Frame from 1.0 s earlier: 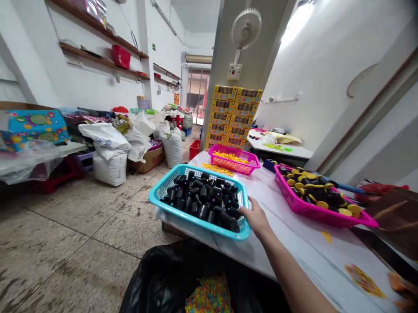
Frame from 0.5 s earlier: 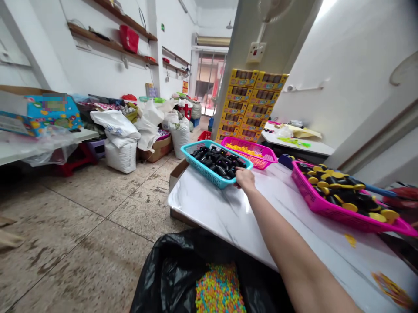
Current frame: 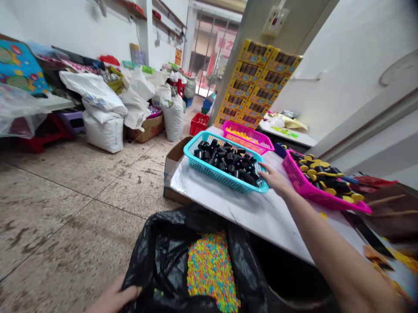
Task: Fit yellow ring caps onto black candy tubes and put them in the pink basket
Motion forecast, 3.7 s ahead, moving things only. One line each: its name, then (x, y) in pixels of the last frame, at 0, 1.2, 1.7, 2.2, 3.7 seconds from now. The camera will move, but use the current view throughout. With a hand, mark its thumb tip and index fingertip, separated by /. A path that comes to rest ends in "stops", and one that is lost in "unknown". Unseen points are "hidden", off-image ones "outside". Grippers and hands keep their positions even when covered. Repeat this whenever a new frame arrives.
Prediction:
black candy tube: hidden (261, 251) hidden hidden (239, 265)
left hand: (141, 286)/(143, 279) (197, 284)/(184, 242) unknown
right hand: (260, 173)/(260, 163) (270, 253)/(255, 235) (246, 268)/(236, 249) (236, 263)/(230, 260) (243, 271)/(235, 262)

